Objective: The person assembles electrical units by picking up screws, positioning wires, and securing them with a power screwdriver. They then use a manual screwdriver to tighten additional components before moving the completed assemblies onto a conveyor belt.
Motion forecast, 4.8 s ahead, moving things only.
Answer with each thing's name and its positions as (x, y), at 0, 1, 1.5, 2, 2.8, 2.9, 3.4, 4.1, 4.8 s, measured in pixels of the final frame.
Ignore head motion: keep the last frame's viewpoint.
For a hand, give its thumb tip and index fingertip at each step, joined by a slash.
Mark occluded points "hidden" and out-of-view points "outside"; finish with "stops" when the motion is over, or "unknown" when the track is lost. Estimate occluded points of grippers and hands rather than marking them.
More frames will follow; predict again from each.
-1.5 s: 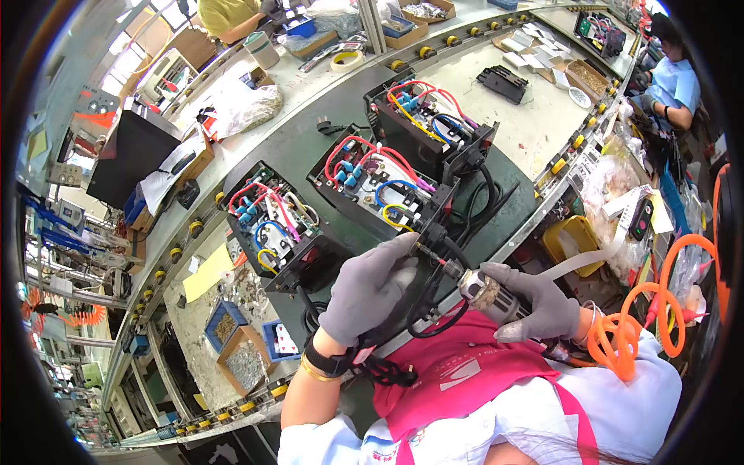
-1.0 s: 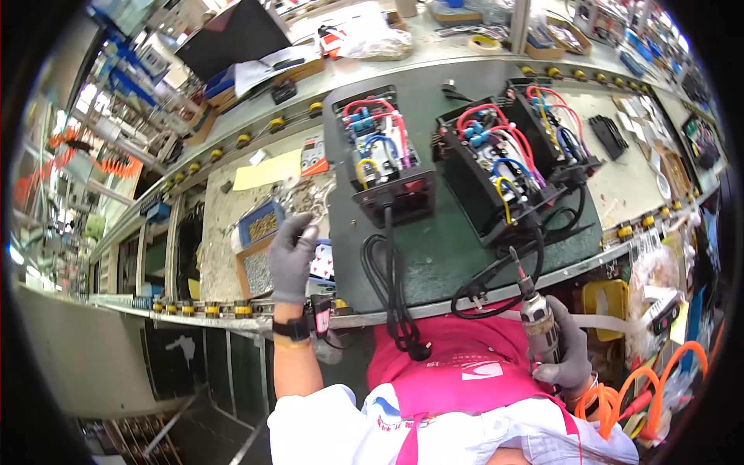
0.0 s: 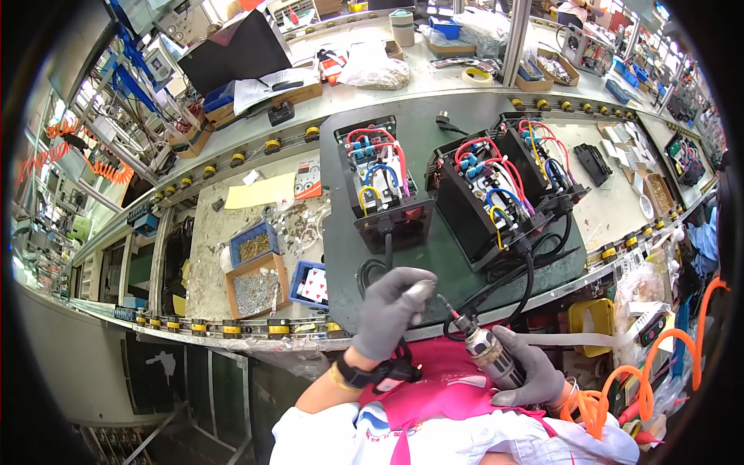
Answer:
pneumatic power screwdriver: (489, 353) (504, 358) (525, 357) (561, 339) (581, 312) (583, 316) (577, 318) (572, 317) (565, 316)
black electrical unit with wires: (482, 198) (482, 198) (482, 198) (485, 183) (472, 154) stops
black electrical unit with wires: (541, 163) (541, 163) (541, 163) (541, 163) (540, 169) (545, 179) (555, 202) (550, 201) (551, 192)
left hand: (426, 284)/(430, 281) (459, 293)/(461, 301) (497, 302)/(491, 283) (491, 241)/(484, 187) (540, 220)/(536, 206) (542, 233)/(541, 223) (552, 250)/(560, 234) (555, 159)/(540, 145) (560, 228)/(567, 219)
right hand: (494, 406)/(497, 331) (504, 406)/(509, 335) (520, 404)/(531, 332) (555, 387)/(566, 315) (582, 349)/(581, 296) (582, 353)/(582, 299) (575, 358)/(578, 298) (573, 351)/(571, 295) (566, 353)/(567, 301)

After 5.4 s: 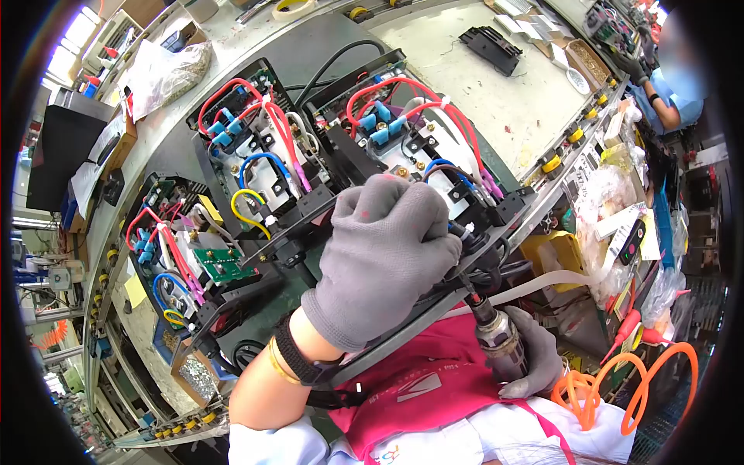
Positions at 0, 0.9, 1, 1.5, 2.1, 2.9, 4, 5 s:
left hand: (439, 256)/(447, 253) (433, 315)/(449, 247) (435, 324)/(446, 248) (178, 374)/(167, 358) (243, 355)/(242, 351) (271, 384)/(264, 380) (447, 268)/(454, 261) (441, 266)/(453, 257)
right hand: (504, 398)/(494, 312) (501, 401)/(496, 315) (500, 399)/(498, 311) (493, 398)/(507, 303) (483, 409)/(513, 310) (493, 403)/(503, 308) (503, 402)/(501, 310) (502, 405)/(503, 314)

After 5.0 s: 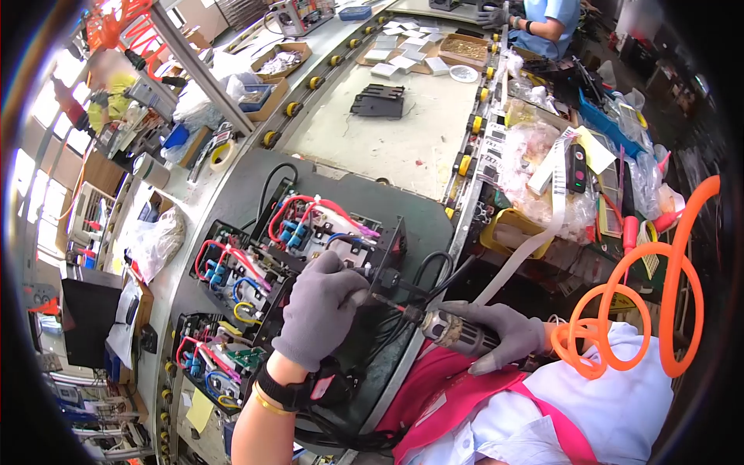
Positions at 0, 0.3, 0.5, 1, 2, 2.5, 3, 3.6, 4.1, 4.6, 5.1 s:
pneumatic power screwdriver: (453, 331) (457, 331) (452, 330) (445, 328) (448, 332) (448, 333) (445, 335) (446, 343) stops
small silver wrench: outside outside outside outside outside outside outside outside outside outside (334, 281)
left hand: (359, 297)/(362, 288) (360, 301)/(363, 290) (359, 303)/(364, 289) (345, 307)/(362, 289) (358, 326)/(348, 290) (370, 312)/(365, 288) (370, 307)/(368, 287) (348, 406)/(319, 385) (290, 461)/outside outside (344, 291)/(346, 285)
right hand: (476, 375)/(442, 307) (476, 377)/(442, 306) (476, 374)/(445, 305) (474, 373)/(446, 307) (476, 372)/(453, 303) (477, 370)/(446, 300) (474, 375)/(446, 299) (468, 373)/(449, 292) (463, 376)/(453, 291) (471, 371)/(448, 296) (473, 373)/(441, 303)

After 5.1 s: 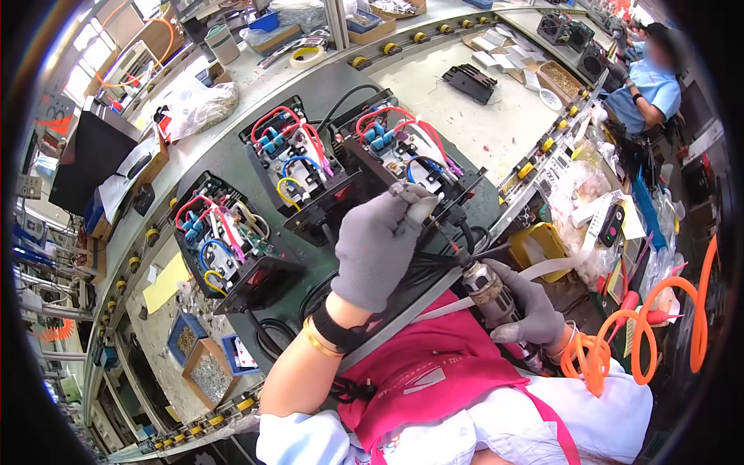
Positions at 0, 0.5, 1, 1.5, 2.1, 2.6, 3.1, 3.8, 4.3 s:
pneumatic power screwdriver: (493, 298) (492, 298) (494, 298) (495, 295) (530, 310) (559, 266) (565, 185) (568, 178) (568, 178)
small silver wrench: (409, 194) (421, 207) (412, 217) (417, 208) (390, 188) (362, 313) (340, 338) (200, 370) hidden
left hand: (427, 203)/(426, 199) (436, 215)/(435, 212) (433, 220)/(436, 219) (434, 217)/(432, 216) (380, 172)/(386, 168) (333, 296)/(343, 296) (326, 323)/(334, 319) (199, 357)/(208, 358) (216, 345)/(218, 350)
right hand: (496, 338)/(484, 264) (499, 338)/(482, 265) (497, 336)/(485, 263) (497, 335)/(487, 260) (538, 344)/(523, 281) (567, 242)/(550, 250) (591, 193)/(564, 191) (446, 198)/(441, 158) (531, 202)/(538, 176)

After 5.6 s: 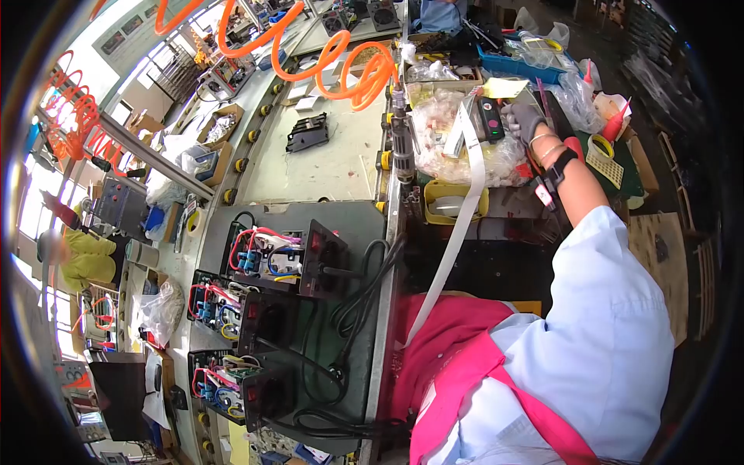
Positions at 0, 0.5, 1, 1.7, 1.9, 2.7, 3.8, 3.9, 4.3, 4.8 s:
red-handled manual screwdriver: hidden hidden hidden (193, 273) (207, 284) (227, 298) (166, 329) (182, 337) (188, 336) (194, 417)

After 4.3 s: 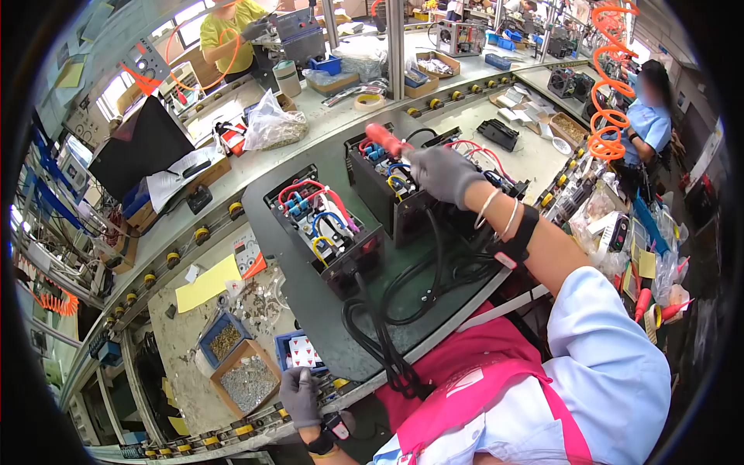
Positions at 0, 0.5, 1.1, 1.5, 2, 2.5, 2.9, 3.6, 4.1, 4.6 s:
red-handled manual screwdriver: (393, 144) (313, 201) (307, 205) (303, 186) (362, 172) (654, 215) (649, 235) (649, 235) hidden hidden
bunch of black power cords: (427, 296) (427, 296) (427, 296) (427, 296) (427, 296) (427, 296) (427, 296) (446, 283) (432, 277) (412, 230)
left hand: (304, 370)/(306, 372) (304, 370)/(305, 372) (304, 371)/(306, 372) (303, 370)/(306, 372) (299, 372)/(302, 375) (371, 365)/(351, 354) (405, 342)/(373, 329) (467, 282)/(483, 282) (459, 262)/(468, 254) (438, 226)/(440, 220)
right hand: (417, 159)/(410, 149) (353, 220)/(339, 204) (343, 213)/(328, 196) (348, 221)/(340, 208) (417, 208)/(400, 180) (642, 241)/(649, 233) (621, 237)/(624, 223) (504, 304)/(513, 253) (486, 268)/(495, 228) (459, 218)/(460, 183)

